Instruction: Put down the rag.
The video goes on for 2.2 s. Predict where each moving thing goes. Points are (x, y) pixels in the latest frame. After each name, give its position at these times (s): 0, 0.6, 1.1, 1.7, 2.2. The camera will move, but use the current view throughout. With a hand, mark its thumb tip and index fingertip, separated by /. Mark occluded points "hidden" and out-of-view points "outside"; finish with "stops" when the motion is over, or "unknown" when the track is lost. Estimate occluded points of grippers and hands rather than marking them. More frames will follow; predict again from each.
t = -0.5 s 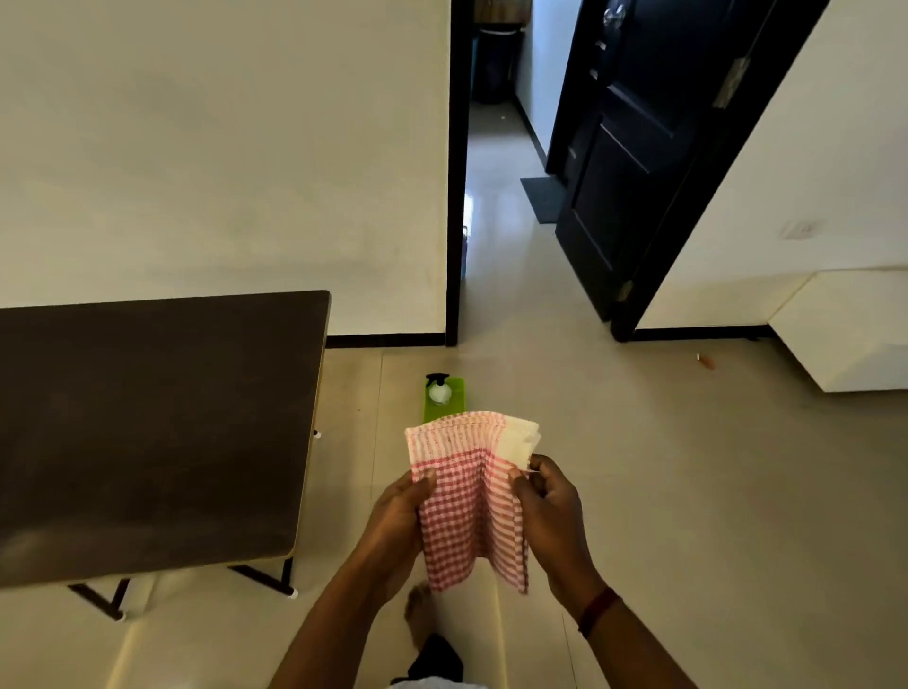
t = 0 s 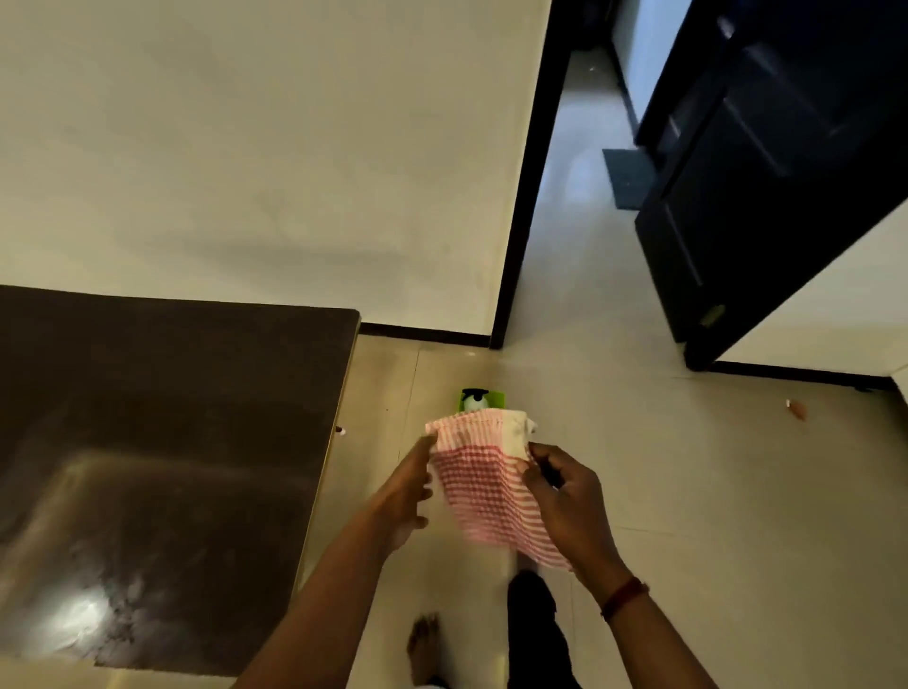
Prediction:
red and white checkered rag: (491, 480) (489, 365) (479, 391) (474, 441) (478, 436)
left hand: (437, 434)/(445, 453) (480, 365)/(485, 364) (474, 390)/(480, 386) (455, 439)/(458, 437) (464, 433)/(453, 423)
right hand: (522, 463)/(515, 448) (508, 400)/(493, 390) (509, 421)/(509, 410) (498, 449)/(496, 447) (498, 443)/(499, 442)

